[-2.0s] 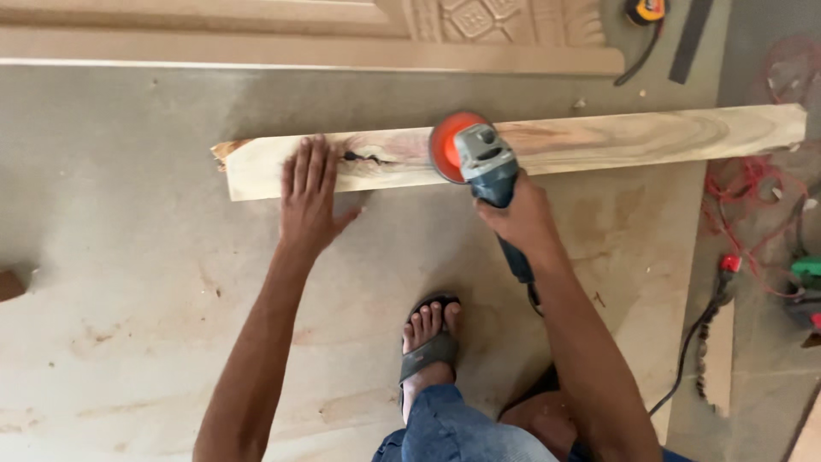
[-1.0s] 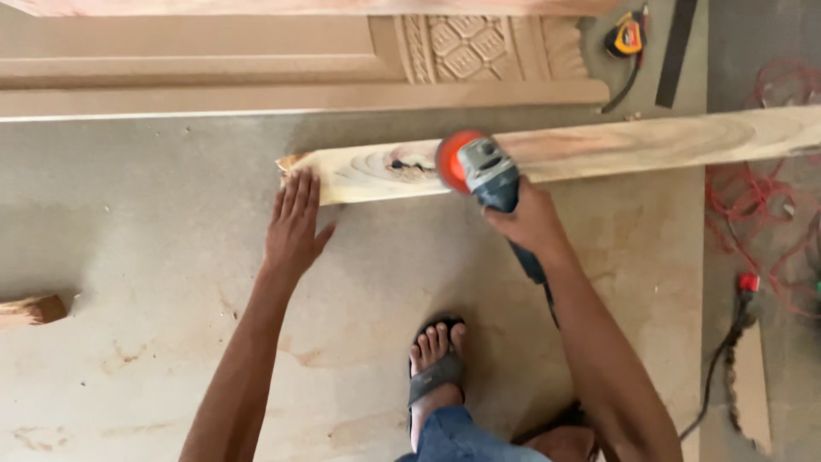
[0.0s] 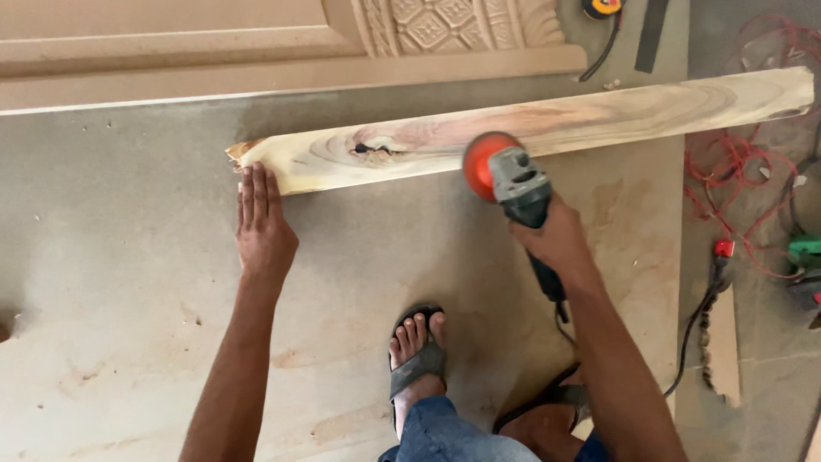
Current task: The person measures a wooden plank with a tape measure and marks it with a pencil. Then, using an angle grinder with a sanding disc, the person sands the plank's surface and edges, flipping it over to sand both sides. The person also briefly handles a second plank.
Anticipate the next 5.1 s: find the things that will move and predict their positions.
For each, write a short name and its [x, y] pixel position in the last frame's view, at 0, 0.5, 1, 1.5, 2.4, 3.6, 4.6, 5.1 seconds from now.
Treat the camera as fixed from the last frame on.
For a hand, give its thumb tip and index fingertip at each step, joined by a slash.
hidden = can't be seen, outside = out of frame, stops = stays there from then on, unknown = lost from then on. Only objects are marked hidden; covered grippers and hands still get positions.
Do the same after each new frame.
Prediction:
light wooden plank with a knot and splintered end: [532, 127] [547, 129] [499, 138] [513, 140] [446, 133] [426, 130] [417, 137] [412, 126]
angle grinder with orange sanding disc: [523, 196] [513, 166] [559, 155] [632, 163] [415, 167] [485, 132] [571, 144] [530, 142]
left hand: [268, 212]/[266, 170] [350, 164]/[346, 128] [355, 149]/[353, 127] [328, 152]/[326, 129] [267, 196]/[262, 159] [386, 133]/[385, 102] [350, 131]/[349, 105] [380, 148]/[375, 115]
right hand: [511, 222]/[528, 191] [505, 197]/[521, 169] [544, 184]/[559, 166] [610, 187]/[629, 177] [425, 205]/[441, 176] [486, 162]/[503, 139] [552, 168]/[569, 149] [522, 175]/[544, 155]

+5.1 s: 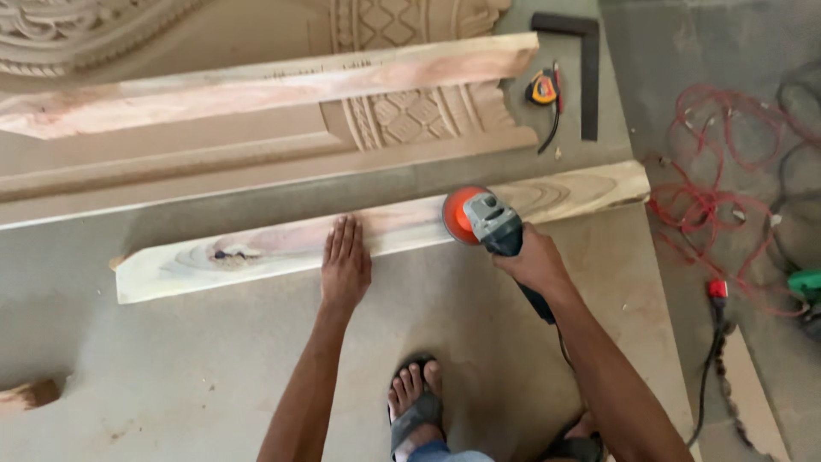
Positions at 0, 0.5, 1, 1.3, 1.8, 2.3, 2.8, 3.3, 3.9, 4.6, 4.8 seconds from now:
light wooden plank with a knot and splintered end: [391, 227] [388, 233] [356, 244] [362, 241] [399, 233] [370, 241] [381, 239] [308, 255] [322, 243] [306, 251] [313, 246]
angle grinder with orange sanding disc: [496, 227] [444, 234] [550, 218] [622, 215] [534, 231] [525, 233] [656, 240] [487, 227] [542, 211] [503, 224] [460, 233]
left hand: [365, 251]/[357, 225] [361, 257]/[359, 226] [408, 235]/[405, 208] [412, 236]/[406, 207] [420, 258]/[386, 201] [441, 259]/[416, 194] [460, 251]/[443, 198] [386, 267]/[363, 210] [402, 263]/[376, 217] [385, 269]/[362, 225] [383, 268]/[360, 226]
right hand: [494, 258]/[513, 235] [450, 262]/[468, 240] [543, 244]/[562, 225] [605, 240]/[629, 230] [533, 255]/[544, 235] [524, 258]/[539, 237] [636, 260]/[654, 247] [491, 255]/[506, 233] [534, 237]/[551, 218] [504, 252]/[514, 225] [468, 262]/[483, 237]

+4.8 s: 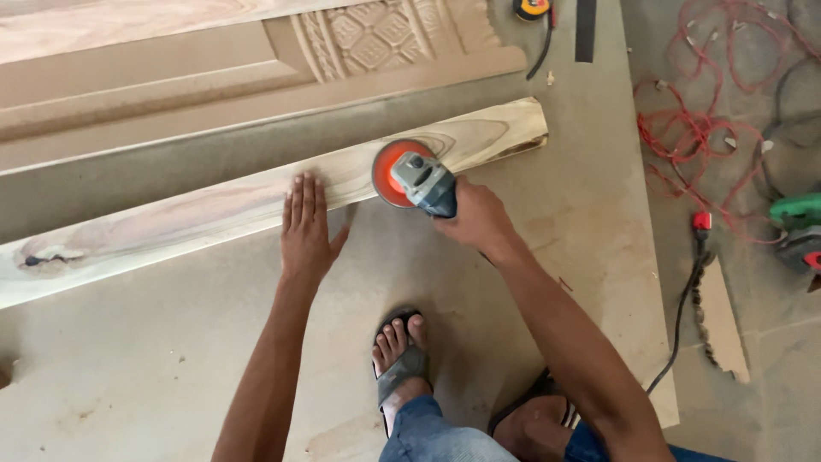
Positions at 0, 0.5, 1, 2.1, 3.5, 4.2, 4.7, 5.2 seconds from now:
light wooden plank with a knot and splintered end: [263, 205] [264, 202] [264, 202] [256, 209] [250, 208] [267, 235] [463, 133] [568, 92]
angle grinder with orange sanding disc: [430, 186] [577, 171] [523, 177] [451, 169] [623, 158] [648, 189] [658, 205] [633, 184]
left hand: [346, 226]/[316, 180] [344, 221]/[319, 182] [343, 219]/[318, 181] [335, 222]/[314, 186] [265, 231]/[216, 186] [187, 289]/[166, 269] [409, 171]/[399, 148] [367, 193]/[348, 171]
right hand: [439, 217]/[455, 189] [561, 199]/[581, 182] [522, 207]/[540, 180] [457, 200]/[473, 173] [619, 156]/[614, 140] [690, 185]/[633, 167] [707, 211]/[649, 180] [649, 175]/[618, 163]

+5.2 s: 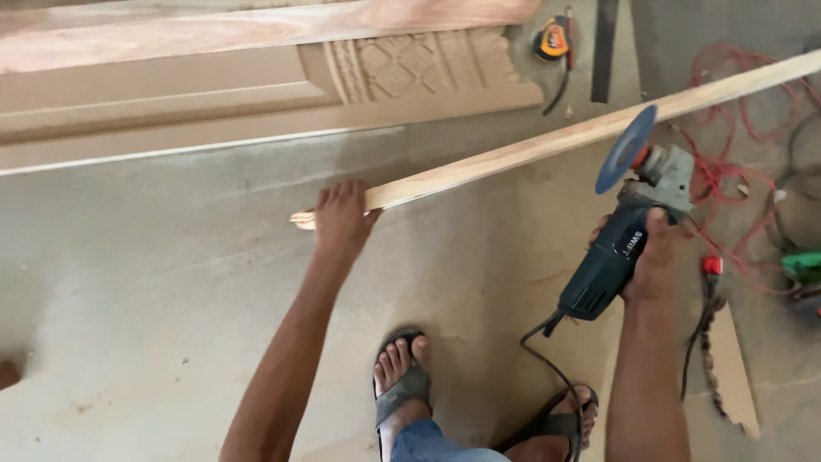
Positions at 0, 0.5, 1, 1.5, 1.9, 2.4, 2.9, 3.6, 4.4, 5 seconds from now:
light wooden plank with a knot and splintered end: [577, 136] [544, 132] [524, 146] [525, 145] [541, 136] [566, 137] [559, 141] [534, 140] [448, 167] [448, 158]
angle grinder with orange sanding disc: [635, 225] [504, 199] [429, 212] [375, 228] [519, 190] [572, 186] [504, 202] [649, 156] [412, 203] [601, 164]
left hand: [381, 212]/[365, 190] [317, 232]/[300, 210] [318, 235]/[298, 215] [312, 242]/[296, 222] [312, 239]/[297, 220] [391, 217]/[369, 165] [409, 205]/[393, 183] [374, 208]/[359, 188] [338, 206]/[324, 182] [345, 200]/[329, 180]
right hand: [650, 217]/[622, 204] [496, 232]/[525, 198] [432, 246]/[452, 211] [394, 260]/[410, 225] [508, 224]/[530, 184] [557, 217]/[583, 188] [507, 233]/[529, 205] [626, 186]/[662, 151] [420, 236]/[443, 212] [583, 196]/[612, 166]

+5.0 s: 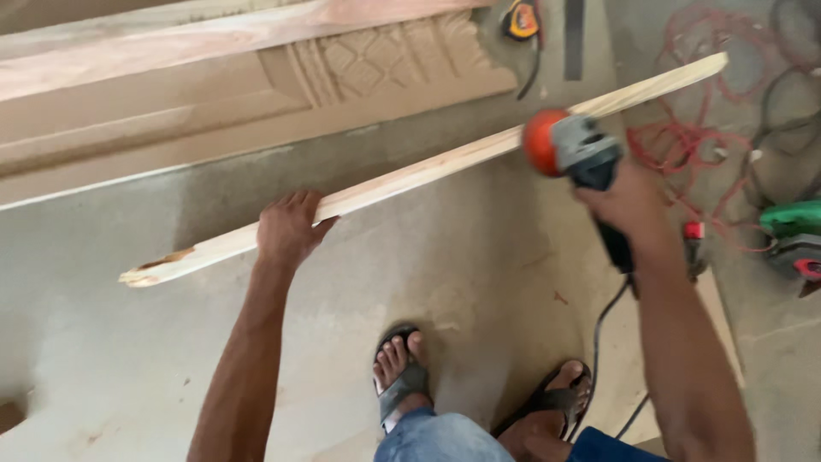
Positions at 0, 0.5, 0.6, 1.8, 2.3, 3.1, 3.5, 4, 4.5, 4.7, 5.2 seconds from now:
light wooden plank with a knot and splintered end: [436, 168] [371, 202] [356, 207] [313, 231] [269, 246] [310, 229] [317, 224] [319, 223] [305, 225] [337, 222] [405, 215]
angle grinder with orange sanding disc: [590, 160] [490, 201] [455, 209] [538, 188] [426, 227] [571, 192] [517, 210] [658, 175] [681, 187] [690, 186] [625, 193]
left hand: [336, 221]/[318, 202] [254, 259]/[231, 245] [244, 261]/[223, 246] [388, 218]/[379, 195] [341, 232]/[335, 206] [410, 213]/[402, 190] [424, 207]/[417, 187] [415, 208]/[410, 186] [316, 236]/[307, 211] [335, 237]/[340, 206] [380, 260]/[362, 205]
right hand: [575, 195]/[602, 161] [486, 236]/[511, 207] [460, 246]/[484, 217] [527, 226]/[555, 194] [440, 260]/[460, 230] [557, 226]/[591, 205] [520, 243]/[546, 217] [633, 199]/[667, 176] [654, 199]/[672, 186] [662, 194]/[678, 176] [604, 210]/[621, 193]

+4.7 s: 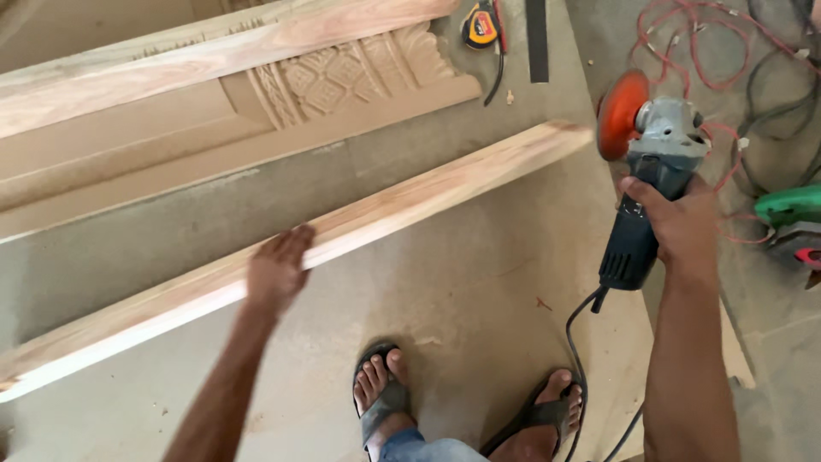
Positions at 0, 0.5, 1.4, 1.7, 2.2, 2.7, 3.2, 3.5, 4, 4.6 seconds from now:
light wooden plank with a knot and splintered end: [308, 244] [376, 228] [488, 150] [462, 168] [415, 201] [403, 204] [406, 202] [402, 203] [430, 187] [444, 174]
angle grinder with orange sanding disc: [657, 169] [591, 183] [463, 202] [403, 224] [314, 258] [268, 275] [264, 292] [302, 281] [365, 238] [285, 255]
left hand: [308, 259]/[309, 228] [358, 275]/[330, 224] [298, 281]/[247, 256] [238, 335]/[212, 309] [239, 347]/[217, 317] [238, 352]/[217, 322] [237, 349]/[217, 320] [236, 349]/[216, 321] [235, 345]/[213, 319] [237, 338]/[217, 311]
right hand: [628, 181]/[645, 159] [572, 204]/[588, 182] [459, 238]/[478, 203] [406, 255]/[426, 224] [330, 286]/[342, 252] [294, 301]/[299, 266] [296, 314]/[297, 278] [326, 304]/[329, 269] [373, 270]/[385, 235] [314, 281]/[322, 248]

